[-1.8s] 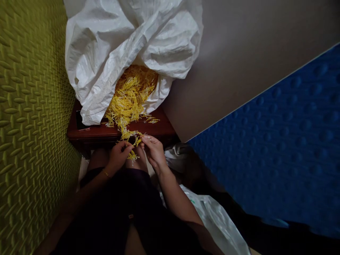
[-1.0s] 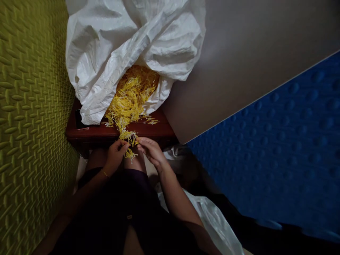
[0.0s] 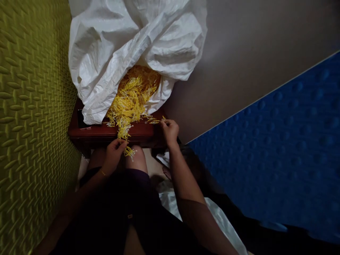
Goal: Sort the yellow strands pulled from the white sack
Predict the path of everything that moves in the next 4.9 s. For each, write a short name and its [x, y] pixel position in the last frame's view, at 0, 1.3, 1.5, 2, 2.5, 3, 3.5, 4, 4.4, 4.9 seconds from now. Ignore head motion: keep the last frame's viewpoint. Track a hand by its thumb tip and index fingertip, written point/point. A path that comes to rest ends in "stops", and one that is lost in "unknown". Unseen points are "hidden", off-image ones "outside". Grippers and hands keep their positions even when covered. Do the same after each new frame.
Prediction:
tangled clump of yellow strands: [126, 145] [128, 142] [129, 139] [129, 138] [128, 136] [127, 137] [128, 137] [129, 139] stops
bundle of aligned yellow strands: hidden hidden hidden hidden [139, 143] [136, 145] [142, 143] [137, 144] [139, 142] [146, 134]
left hand: [126, 144]/[126, 146] [128, 139]/[128, 140] [132, 142]/[132, 142] [131, 142]/[131, 145] [131, 141]/[131, 142] [131, 143]/[132, 145] [129, 143]/[130, 146] [130, 146]/[131, 149] [133, 147]/[133, 152] [134, 146]/[134, 149]
right hand: [162, 122]/[160, 123] [133, 144]/[131, 145] [138, 140]/[136, 140] [138, 140]/[137, 143] [139, 138]/[138, 141] [136, 139]/[135, 142] [145, 141]/[143, 137] [138, 143]/[132, 142] [139, 139]/[137, 139] [151, 131]/[150, 131]

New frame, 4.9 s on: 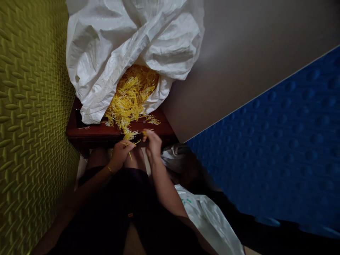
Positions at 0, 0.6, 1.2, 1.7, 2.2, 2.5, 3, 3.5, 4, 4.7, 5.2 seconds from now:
bundle of aligned yellow strands: [145, 133] [134, 151] [137, 151] [137, 153] [138, 155] [144, 149] [135, 135] [139, 139] [146, 136] [139, 136] [137, 134]
left hand: [134, 145]/[134, 148] [121, 135]/[122, 137] [117, 145]/[119, 143] [112, 139]/[112, 138] [124, 138]/[126, 138] [125, 140]/[124, 137] [125, 141]/[123, 139] [126, 140]/[132, 137] [127, 137]/[124, 137] [128, 138]/[127, 138] [127, 138]/[127, 140]
right hand: [150, 130]/[150, 130] [134, 149]/[133, 150] [129, 151]/[133, 155] [130, 153]/[134, 157] [129, 154]/[132, 157] [143, 143]/[139, 144] [131, 135]/[129, 132] [135, 140]/[136, 141] [141, 134]/[140, 133] [132, 136]/[130, 133] [135, 134]/[135, 136]

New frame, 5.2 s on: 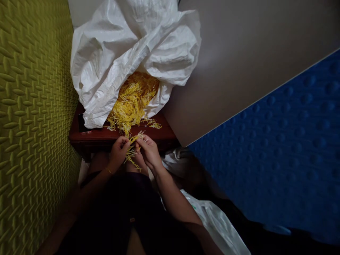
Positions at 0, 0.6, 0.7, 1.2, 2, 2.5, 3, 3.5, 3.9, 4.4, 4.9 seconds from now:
tangled clump of yellow strands: [131, 149] [135, 151] [135, 151] [134, 151] [131, 154] [136, 153] [137, 154] [137, 154] [135, 153] [138, 148] [138, 148]
bundle of aligned yellow strands: [140, 138] [143, 139] [142, 141] [143, 140] [164, 133] [146, 142] [142, 144] [145, 142] [172, 132] [153, 142] [148, 146]
left hand: [130, 142]/[130, 144] [135, 146]/[134, 148] [135, 146]/[134, 148] [134, 145]/[133, 147] [131, 148]/[129, 151] [136, 147]/[135, 148] [136, 148]/[137, 148] [137, 149]/[137, 150] [136, 148]/[134, 150] [133, 142]/[130, 143] [132, 142]/[129, 143]
right hand: [138, 139]/[137, 140] [144, 134]/[141, 136] [144, 134]/[137, 136] [147, 139]/[137, 134] [166, 127]/[165, 129] [142, 143]/[139, 141] [141, 140]/[136, 143] [142, 141]/[142, 142] [171, 128]/[171, 134] [149, 140]/[147, 138] [146, 143]/[143, 143]

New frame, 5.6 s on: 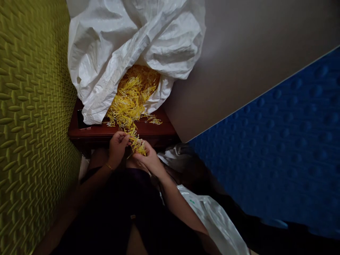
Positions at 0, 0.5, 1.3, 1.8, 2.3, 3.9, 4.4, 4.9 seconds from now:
tangled clump of yellow strands: [135, 143] [133, 141] [132, 141] [131, 139] [133, 139] [134, 135] [130, 135] [127, 135]
bundle of aligned yellow strands: [142, 149] [144, 144] [140, 144] [144, 142] [147, 141] hidden hidden [194, 236]
left hand: [130, 135]/[128, 136] [131, 138]/[129, 139] [130, 136]/[131, 139] [129, 132]/[128, 134] [130, 130]/[129, 133] [131, 130]/[130, 132] [125, 131]/[124, 133] [123, 133]/[122, 135]
right hand: [132, 155]/[135, 142] [137, 141]/[138, 142] [134, 142]/[133, 143] [140, 141]/[139, 143] [146, 139]/[147, 141] unknown

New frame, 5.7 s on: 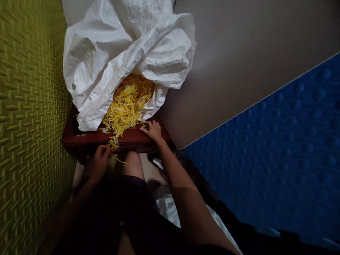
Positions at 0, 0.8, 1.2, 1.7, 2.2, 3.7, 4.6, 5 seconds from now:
tangled clump of yellow strands: [113, 145] [110, 146] [110, 144] [116, 143] [112, 145] [111, 150] [113, 152] [115, 150]
small pile of yellow strands: [144, 126] [146, 126] [154, 123] hidden hidden hidden hidden hidden
left hand: [110, 149]/[109, 150] [106, 148]/[104, 150] [106, 148]/[105, 149] [111, 146]/[109, 147] [108, 149]/[106, 150] [113, 150]/[107, 152] [113, 148]/[116, 145] [117, 149]/[118, 145]
right hand: [142, 127]/[147, 124] [145, 126]/[148, 128] [154, 118]/[153, 125] unknown

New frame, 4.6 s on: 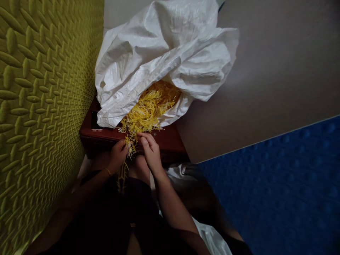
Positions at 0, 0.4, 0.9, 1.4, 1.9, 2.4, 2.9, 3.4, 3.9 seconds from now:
tangled clump of yellow strands: [129, 149] [132, 147] [134, 148] [137, 148] [133, 149] [136, 150] [137, 152] [134, 152] [134, 150]
small tuft of yellow strands: hidden hidden hidden [147, 134] [161, 134] [147, 140] [147, 139] [169, 133] [164, 130]
left hand: [130, 145]/[133, 143] [134, 147]/[135, 143] [136, 146]/[135, 149] [138, 146]/[137, 149] [135, 145]/[133, 148] [137, 145]/[136, 149] [140, 147]/[138, 150] [138, 145]/[137, 147] [137, 140]/[136, 142]
right hand: [143, 138]/[136, 135] [139, 140]/[136, 139] [142, 139]/[138, 135] [146, 134]/[142, 132] [165, 136]/[164, 132] [143, 144]/[142, 140] [144, 139]/[142, 138] [172, 134]/[168, 133] [166, 133]/[165, 126]

